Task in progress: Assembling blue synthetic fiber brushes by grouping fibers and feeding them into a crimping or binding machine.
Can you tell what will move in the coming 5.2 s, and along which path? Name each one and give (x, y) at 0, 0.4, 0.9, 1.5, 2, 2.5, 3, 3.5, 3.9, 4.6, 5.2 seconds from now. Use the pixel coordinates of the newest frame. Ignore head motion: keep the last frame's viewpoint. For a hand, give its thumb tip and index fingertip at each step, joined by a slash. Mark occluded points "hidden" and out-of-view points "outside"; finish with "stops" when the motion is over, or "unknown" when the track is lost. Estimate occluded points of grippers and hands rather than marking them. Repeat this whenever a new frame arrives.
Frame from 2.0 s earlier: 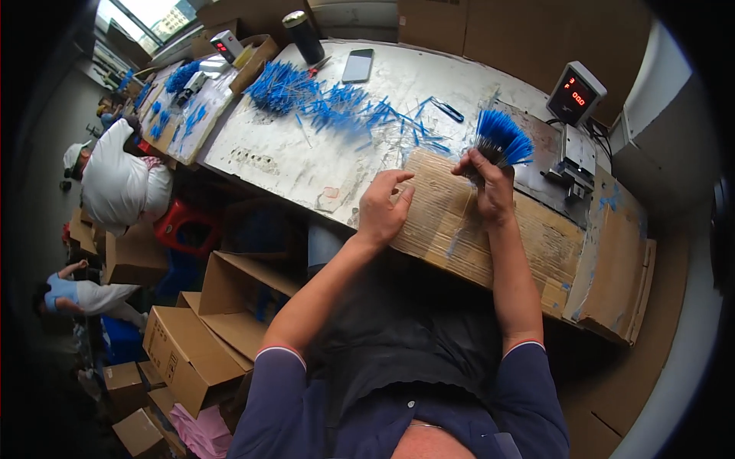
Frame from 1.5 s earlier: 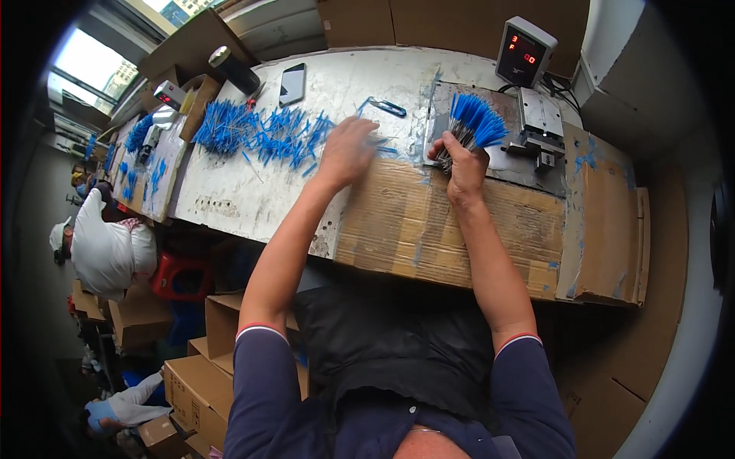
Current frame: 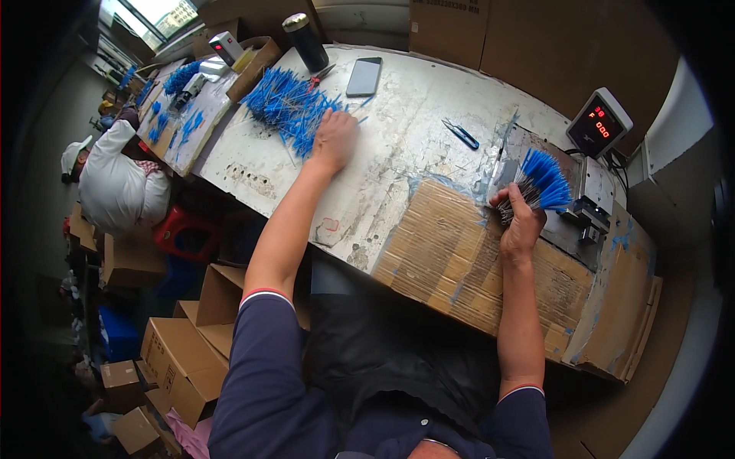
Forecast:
aligned bundle of blue brushes with wire stems: (536, 186) (537, 186) (532, 184) (536, 185) (538, 187) (535, 183) (533, 181) (532, 180) (531, 184) (531, 188) (476, 202)
single blue brush with wire stem: (365, 102) (365, 102) (365, 102) (365, 102) (365, 102) (365, 102) (365, 102) (365, 102) (365, 102) (339, 106) hidden
left hand: (355, 129)/(354, 121) (355, 138)/(352, 119) (302, 128)/(290, 107) (338, 123)/(329, 99) (308, 125)/(298, 107) (278, 161)/(269, 157) (253, 176)/(250, 178) (264, 128)/(260, 127) (336, 113)/(334, 111) (355, 116)/(349, 110) (493, 231)/(497, 199)
right hand: (513, 186)/(510, 189) (515, 186)/(512, 189) (510, 184)/(507, 188) (512, 186)/(510, 189) (515, 186)/(511, 190) (513, 184)/(509, 189) (510, 183)/(508, 187) (509, 183)/(505, 187) (508, 185)/(504, 191) (508, 190)/(507, 191) (465, 212)/(459, 201)

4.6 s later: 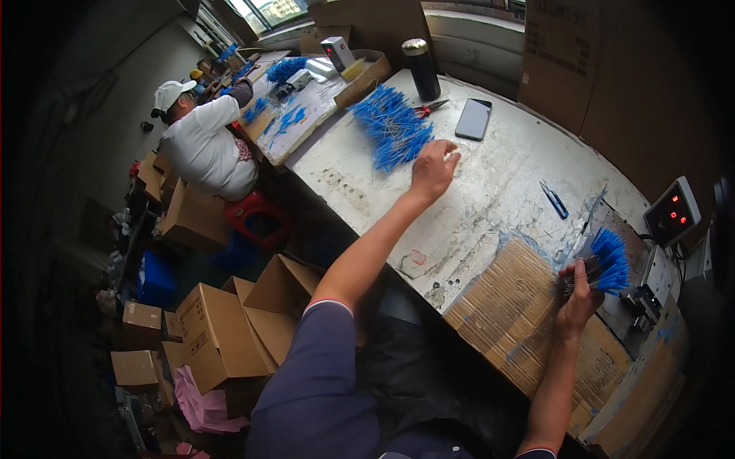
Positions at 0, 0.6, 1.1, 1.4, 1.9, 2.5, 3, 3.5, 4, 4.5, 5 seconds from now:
aligned bundle of blue brushes with wire stems: (601, 264) (551, 268) (513, 222) (517, 224) (577, 258) (542, 247) (368, 228) (316, 185) (344, 193) (357, 222) (392, 246)
left hand: (457, 156)/(452, 149) (560, 300)/(570, 270) (530, 235)/(533, 228) (524, 242)/(524, 240) (556, 263)/(555, 249) (508, 266)/(511, 250) (345, 241)/(341, 234) (318, 204)/(308, 202) (336, 212)/(325, 208) (339, 240)/(339, 233) (417, 268)/(418, 273)
right hand: (581, 262)/(580, 262) (538, 274)/(535, 262) (567, 262)/(566, 241) (539, 266)/(546, 241) (568, 249)/(557, 243) (541, 269)/(537, 258) (521, 275)/(518, 261) (519, 276)/(517, 263) (522, 277)/(521, 266) (516, 273)/(515, 260) (508, 276)/(507, 264)

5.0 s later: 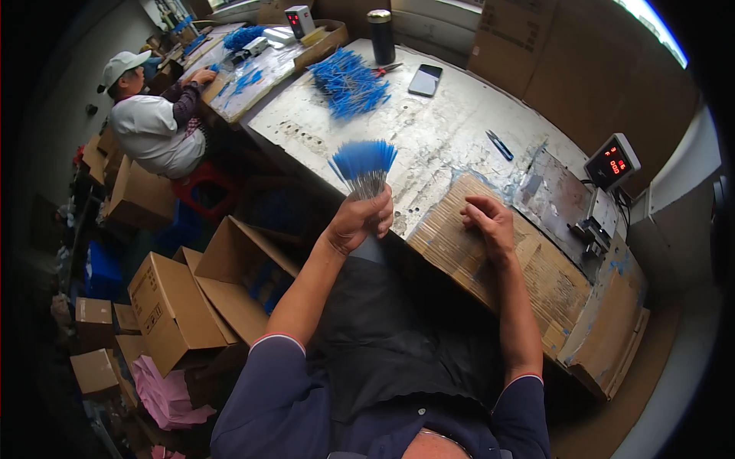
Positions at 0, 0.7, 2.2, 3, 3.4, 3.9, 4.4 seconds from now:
aligned bundle of blue brushes with wire stems: (365, 172) (453, 265) (531, 232) (513, 248) (514, 251) (463, 252) (421, 289)
left hand: (389, 191)/(389, 199) (456, 304)/(445, 309) (264, 353)/(273, 346) (264, 424)/outside (439, 317)/(451, 310) (424, 266)/(427, 251) (424, 319)/(448, 294)
right hand: (468, 207)/(466, 199) (434, 278)/(426, 282) (512, 229)/(514, 229) (498, 241)/(504, 235) (497, 246)/(505, 238) (441, 257)/(443, 250) (399, 314)/(398, 297)

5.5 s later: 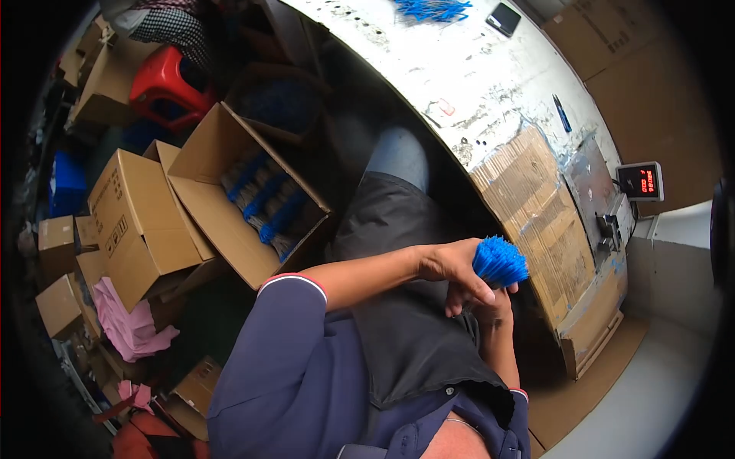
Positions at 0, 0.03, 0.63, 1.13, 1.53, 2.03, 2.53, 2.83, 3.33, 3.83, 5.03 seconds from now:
aligned bundle of blue brushes with wire stems: (497, 266) (497, 265) (532, 175) (504, 113) (505, 107) (512, 89) (573, 127) (578, 130) (585, 127) (566, 102) (542, 87)
open cardboard box with rows of blue brushes: (249, 193) (249, 193) (249, 193) (250, 192) (243, 196) (241, 213) (246, 199) stops
left hand: (489, 301)/(513, 278) (489, 301)/(515, 277) (371, 178)/(368, 171) (305, 250)/(308, 238) (289, 265)/(295, 253) (276, 295)/(285, 279) (287, 243)/(285, 234) (281, 237)/(280, 236) (283, 229)/(283, 226) (298, 218)/(298, 215) (324, 241)/(324, 233)
right hand: (467, 287)/(460, 275) (466, 288)/(458, 277) (508, 179)/(507, 180) (484, 118)/(484, 118) (486, 113)/(486, 113) (496, 93)/(496, 93) (563, 132)/(563, 131) (581, 144)/(582, 142) (585, 143)/(586, 141) (568, 117)/(570, 116) (555, 109)/(553, 99)

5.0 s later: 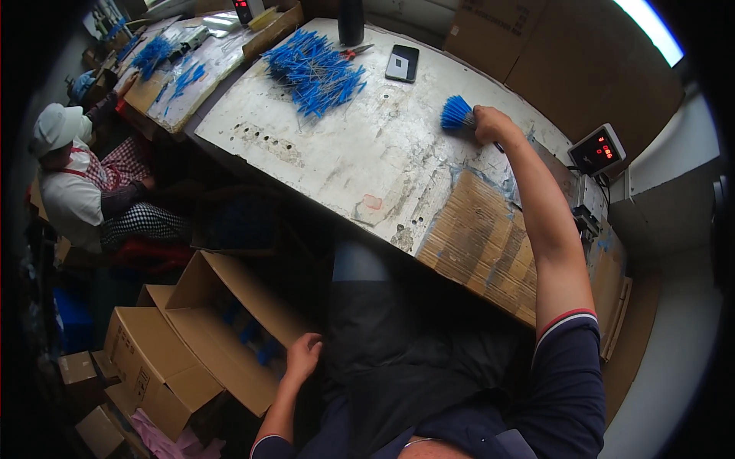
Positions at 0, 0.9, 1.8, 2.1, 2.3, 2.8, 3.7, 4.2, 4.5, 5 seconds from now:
loose pile of blue brushes: (314, 72) (314, 72) (314, 72) (314, 72) (314, 72) (314, 72) (316, 74) (317, 74) (325, 78) (334, 84)
left hand: (320, 343)/(318, 336) (296, 317)/(298, 312) (254, 83)/(253, 79) (243, 93)/(244, 93) (224, 98)/(224, 98) (264, 40)/(264, 42) (295, 34)/(284, 49) (315, 49)/(300, 56) (317, 60)/(300, 65) (322, 63)/(312, 82)
right hand: (485, 131)/(479, 121) (451, 102)/(452, 90) (350, 104)/(351, 103) (352, 107)/(352, 106) (351, 105)/(352, 104) (347, 102)/(349, 103) (339, 95)/(350, 95) (323, 95)/(342, 90) (324, 92)/(327, 94) (325, 84)/(324, 82)

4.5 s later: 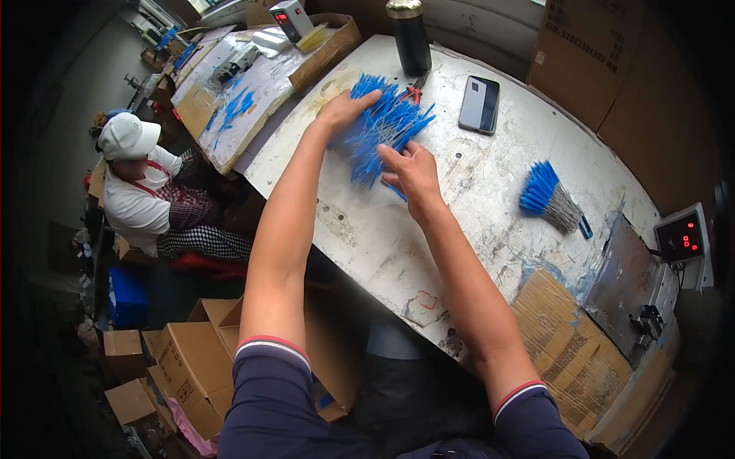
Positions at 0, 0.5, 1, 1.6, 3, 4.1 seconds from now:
loose pile of blue brushes: (382, 126) (392, 141) (393, 148) (394, 143) (384, 152) (400, 149)
left hand: (375, 96)/(358, 98) (379, 104)/(371, 123) (383, 107)/(381, 125) (389, 100)/(366, 117) (371, 113)/(386, 126) (352, 100)/(382, 114)
right hand: (380, 149)/(386, 148) (378, 145)/(379, 138) (414, 122)/(390, 122) (389, 142)/(385, 138) (370, 157)/(374, 143) (383, 157)/(383, 140)

